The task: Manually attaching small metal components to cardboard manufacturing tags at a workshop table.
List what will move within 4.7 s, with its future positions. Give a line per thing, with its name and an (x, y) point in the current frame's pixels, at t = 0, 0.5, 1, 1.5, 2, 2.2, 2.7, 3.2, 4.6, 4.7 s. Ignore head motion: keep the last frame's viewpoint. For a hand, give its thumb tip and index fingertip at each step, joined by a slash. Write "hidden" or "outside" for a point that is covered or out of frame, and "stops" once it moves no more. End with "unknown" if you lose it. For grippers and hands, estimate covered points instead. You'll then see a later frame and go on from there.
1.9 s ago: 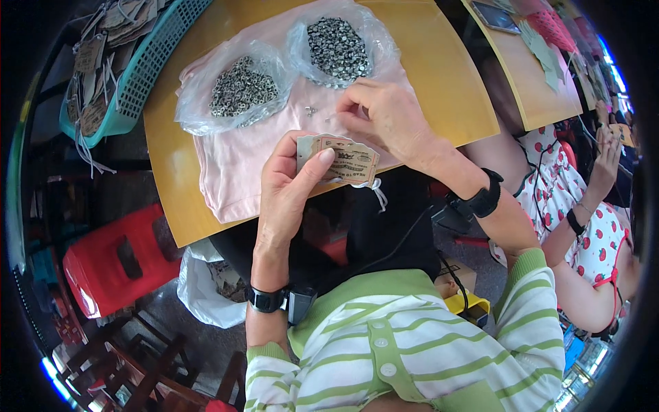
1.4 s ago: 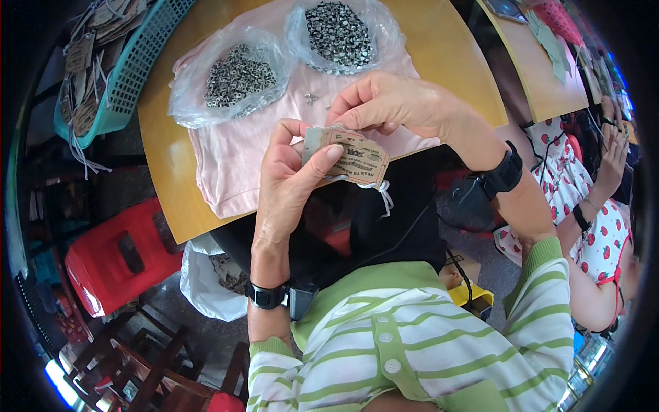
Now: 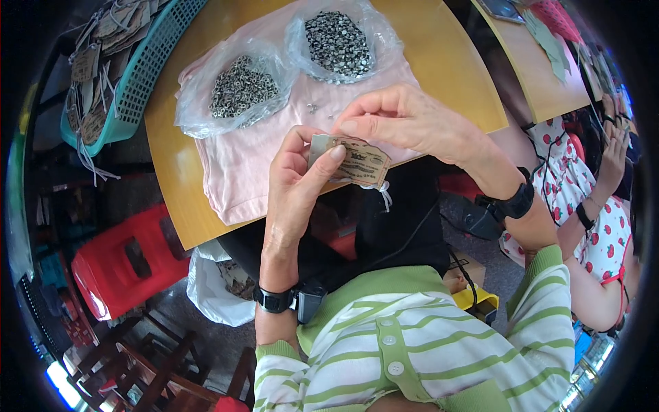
brown printed cardboard tag with string: (350, 161) (341, 147) (342, 136) (343, 139) (344, 140) (342, 137) (345, 138) stops
small silver rivet cap: hidden (355, 98) (355, 98) (362, 111) (368, 123) (371, 129) hidden hidden (373, 134) (373, 134)
left hand: (338, 149)/(328, 140) (321, 153)/(307, 136) (347, 178)/(357, 142) (344, 186)/(368, 142) (351, 187)/(368, 140) (349, 185)/(366, 138) unknown
right hand: (349, 127)/(343, 133) (378, 146)/(369, 134) (375, 135)/(373, 121) (365, 97)/(361, 91) (371, 110)/(372, 108) (384, 132)/(381, 126) (380, 130)/(380, 125) (381, 134)/(387, 131) (344, 65)/(345, 59) (343, 63)/(344, 58)

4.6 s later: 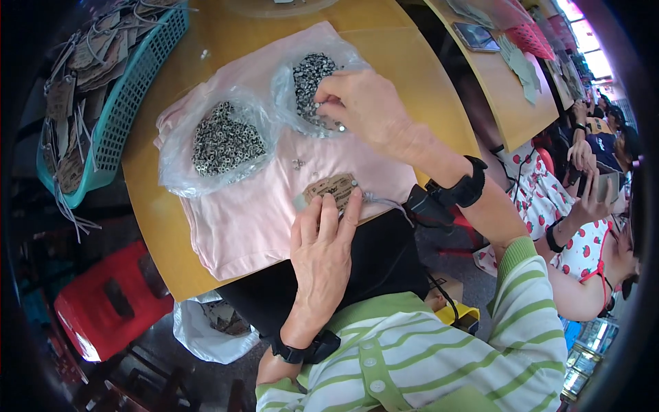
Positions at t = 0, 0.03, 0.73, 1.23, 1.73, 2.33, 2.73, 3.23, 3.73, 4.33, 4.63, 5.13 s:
small silver rivet cap: hidden hidden hidden hidden hidden (340, 145) (339, 148) hidden hidden (346, 145) (347, 149) (349, 155)
right hand: (324, 111)/(325, 104) (323, 110)/(324, 104) (325, 111)/(327, 107) (320, 114)/(322, 107) (340, 122)/(339, 117) (351, 148)/(348, 140) (350, 150)/(346, 146) (348, 157)/(348, 151) (351, 161)/(345, 152) (356, 163)/(349, 147) (355, 159)/(353, 150) (355, 164)/(348, 152)

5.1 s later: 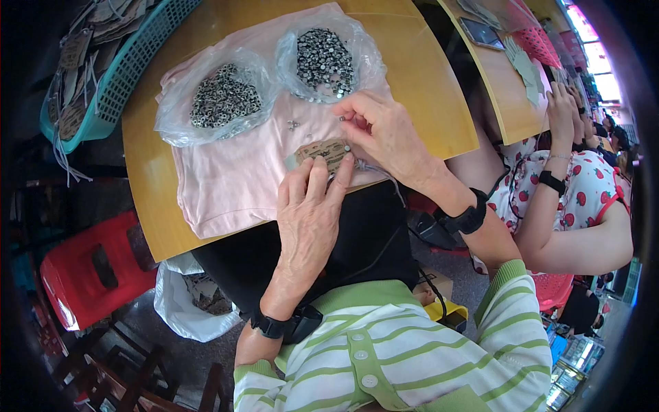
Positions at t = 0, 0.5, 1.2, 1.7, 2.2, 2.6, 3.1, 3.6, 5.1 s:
right hand: (348, 127)/(341, 115) (350, 125)/(350, 116) (349, 127)/(349, 121) (356, 126)/(354, 119) (350, 127)/(351, 120) (346, 127)/(349, 121) (348, 126)/(348, 117) (360, 126)/(361, 119) (334, 143)/(333, 139)

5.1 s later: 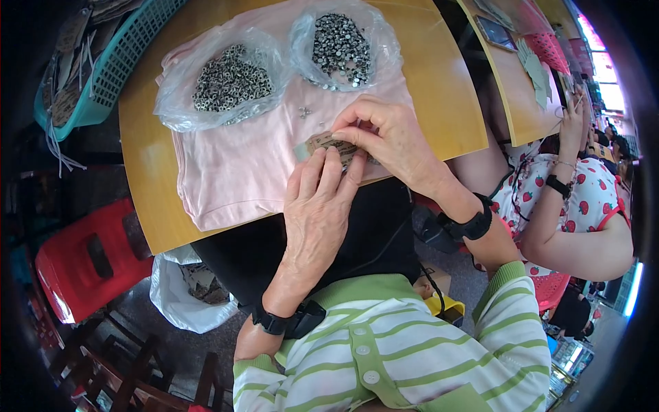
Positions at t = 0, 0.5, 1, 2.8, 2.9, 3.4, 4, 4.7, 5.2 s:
left hand: (340, 191)/(356, 152) (341, 197)/(365, 157) (342, 195)/(359, 152) (337, 196)/(344, 154) (339, 196)/(345, 154) (340, 199)/(351, 157) (350, 203)/(350, 158) (334, 192)/(346, 149) (337, 178)/(339, 147)
right hand: (345, 134)/(343, 130) (340, 136)/(348, 133) (338, 134)/(344, 135) (358, 128)/(357, 122) (335, 143)/(331, 137) (325, 139)/(322, 136) (324, 140)/(333, 137) (346, 140)/(349, 132) (378, 158)/(379, 151)

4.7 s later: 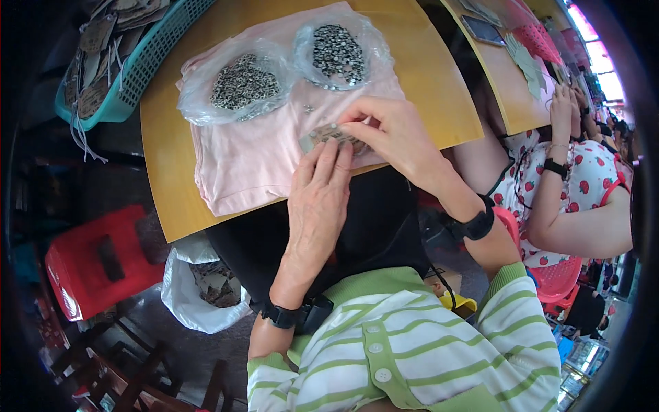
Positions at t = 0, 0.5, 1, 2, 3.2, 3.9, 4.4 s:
brown printed cardboard tag with string: (331, 138) (334, 140) (182, 294) hidden hidden hidden hidden
left hand: (338, 185)/(347, 143) (339, 169)/(339, 141) (163, 278)/(167, 263) (174, 295)/(178, 283) (140, 325)/(141, 304) (133, 324)/(132, 298) (225, 279)/(224, 272)
right hand: (345, 134)/(348, 128) (375, 150)/(377, 145) (372, 190)/(364, 175) (297, 236)/(298, 231) (257, 326)/(258, 315) (219, 324)/(216, 324) (290, 306)/(286, 303)

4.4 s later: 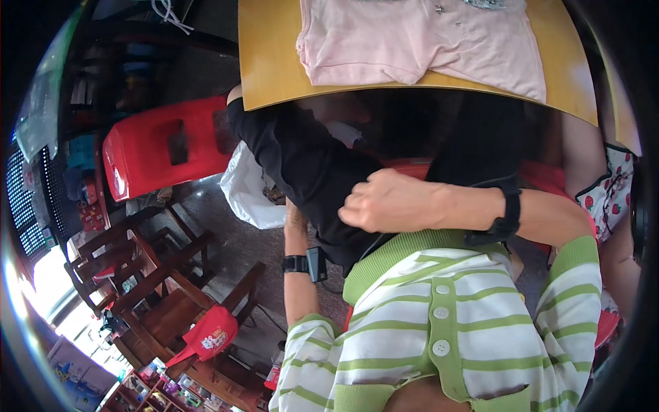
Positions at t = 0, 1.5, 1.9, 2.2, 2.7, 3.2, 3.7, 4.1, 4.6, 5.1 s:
brown printed cardboard tag with string: hidden outside outside outside hidden outside (460, 35) (457, 39) (441, 37) (423, 52)
left hand: (302, 173)/(303, 166) (347, 7)/outside (375, 21)/(372, 14) (380, 24)/(376, 18) (351, 9)/outside (464, 20)/outside (458, 53)/(441, 20) (468, 48)/(457, 30) (459, 49)/(454, 37) (443, 61)/(435, 55)

